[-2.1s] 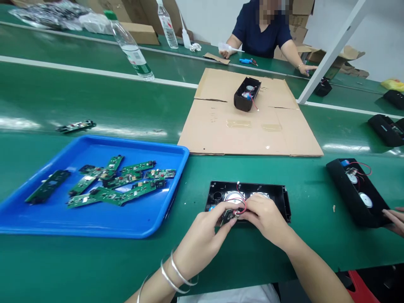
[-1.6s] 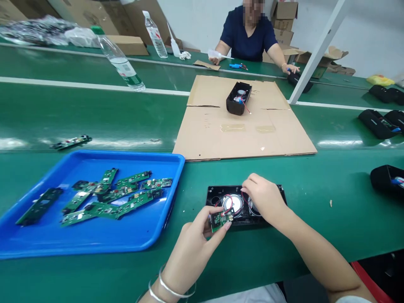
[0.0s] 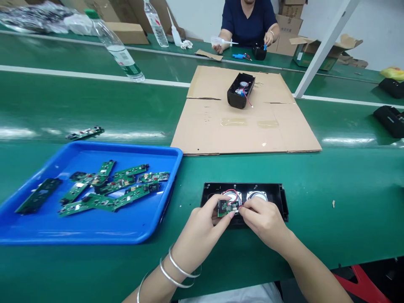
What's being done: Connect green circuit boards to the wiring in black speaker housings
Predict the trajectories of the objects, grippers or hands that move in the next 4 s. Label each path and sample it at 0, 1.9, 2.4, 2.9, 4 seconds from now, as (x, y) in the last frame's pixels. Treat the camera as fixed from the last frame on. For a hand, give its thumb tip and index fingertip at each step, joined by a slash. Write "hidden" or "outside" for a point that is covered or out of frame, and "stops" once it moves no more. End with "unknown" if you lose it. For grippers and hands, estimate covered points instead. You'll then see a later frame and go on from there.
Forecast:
black speaker housing: (245, 204) hidden hidden (358, 195) (358, 195)
black speaker housing: (241, 90) (241, 90) (243, 91) (245, 173) (237, 197)
left hand: (234, 210)/(235, 203) (232, 101)/(233, 106) (242, 99)/(243, 104) (213, 179)/(215, 173) unknown

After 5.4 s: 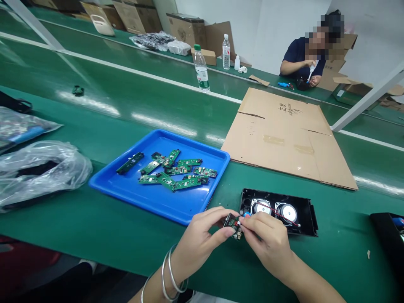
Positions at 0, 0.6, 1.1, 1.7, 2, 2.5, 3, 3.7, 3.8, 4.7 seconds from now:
black speaker housing: (278, 214) (278, 214) (278, 214) (278, 214) (278, 214) (269, 214) (263, 219) (271, 220) stops
green circuit board: (232, 225) (236, 221) (237, 225) (235, 230) (240, 225) (253, 246) (258, 228) (258, 220) (260, 220) (263, 226)
left hand: (237, 223)/(241, 221) (239, 218)/(242, 217) (244, 237)/(247, 217) (235, 235)/(252, 209) (241, 229)/(248, 214) (256, 249)/(255, 244) (261, 232)/(259, 223) (258, 224)/(260, 211) (259, 223)/(262, 213) (259, 228)/(272, 225)
right hand: (244, 225)/(236, 226) (247, 224)/(239, 224) (247, 224)/(240, 223) (244, 225)/(239, 228) (253, 224)/(245, 221) (284, 243)/(288, 214) (290, 237)/(291, 245) (271, 222)/(264, 225) (269, 224)/(263, 227) (267, 224)/(261, 228)

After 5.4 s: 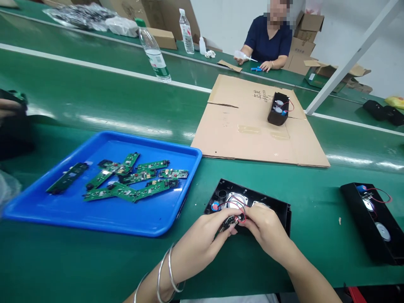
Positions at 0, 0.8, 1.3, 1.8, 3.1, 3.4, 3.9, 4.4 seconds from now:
black speaker housing: (249, 211) (249, 211) (249, 211) (249, 211) (249, 211) (250, 211) (298, 206) (362, 211)
green circuit board: (230, 222) (224, 223) (222, 228) (239, 215) (242, 217) (237, 217) (281, 217) hidden
left hand: (232, 226)/(244, 215) (228, 226)/(237, 216) (228, 234)/(231, 221) (243, 220)/(245, 210) (246, 220)/(251, 211) (242, 220)/(242, 210) (256, 207)/(261, 193) (278, 112)/(276, 119)
right hand: (239, 218)/(239, 224) (240, 210)/(234, 208) (246, 201)/(240, 204) (252, 219)/(246, 227) (250, 215)/(250, 224) (262, 246)/(267, 195) (310, 238)/(322, 208) (360, 230)/(380, 229)

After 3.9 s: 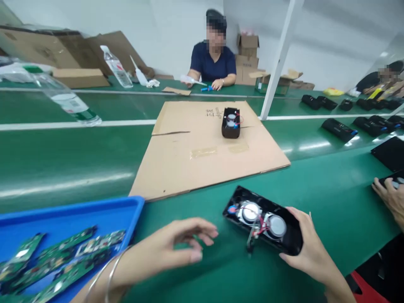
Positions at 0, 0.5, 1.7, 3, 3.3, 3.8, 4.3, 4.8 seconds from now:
black speaker housing: (263, 221) (328, 195) (288, 228) stops
black speaker housing: (231, 123) (233, 122) (210, 263) (199, 262) stops
green circuit board: (20, 258) hidden hidden outside outside outside outside outside
left hand: (205, 249)/(216, 226) (229, 125)/(231, 131) (171, 257)/(187, 242) (115, 281)/(126, 276) (140, 295)/(160, 260) outside/(156, 272) outside/(163, 275) outside
right hand: (286, 248)/(289, 211) (332, 215)/(348, 207) (189, 298)/(191, 269) (172, 282)/(167, 293) (165, 295)/(163, 301) (166, 298)/(161, 298) outside/(162, 302) outside

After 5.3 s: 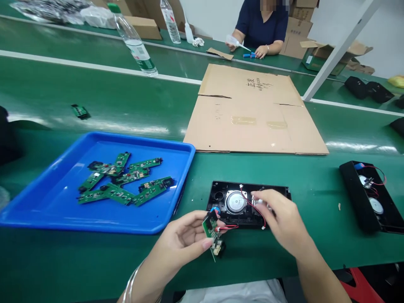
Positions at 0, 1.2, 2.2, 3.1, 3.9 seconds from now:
green circuit board: (213, 233) (232, 207) (234, 217) (228, 210) (237, 208)
left hand: (219, 236)/(218, 219) (234, 213)/(230, 201) (234, 219)/(241, 209) (230, 215)/(226, 205) (238, 214)/(241, 200)
right hand: (255, 206)/(246, 203) (252, 210)/(245, 211) (245, 210)/(245, 217) (255, 200)/(252, 200) (248, 213)/(245, 217)

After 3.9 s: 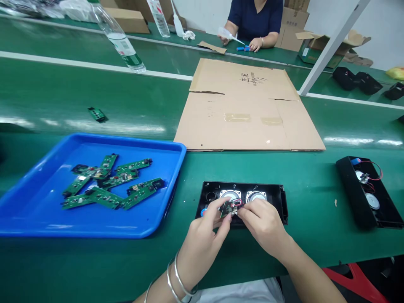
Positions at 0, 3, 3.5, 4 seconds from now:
green circuit board: (98, 114) hidden hidden (182, 193)

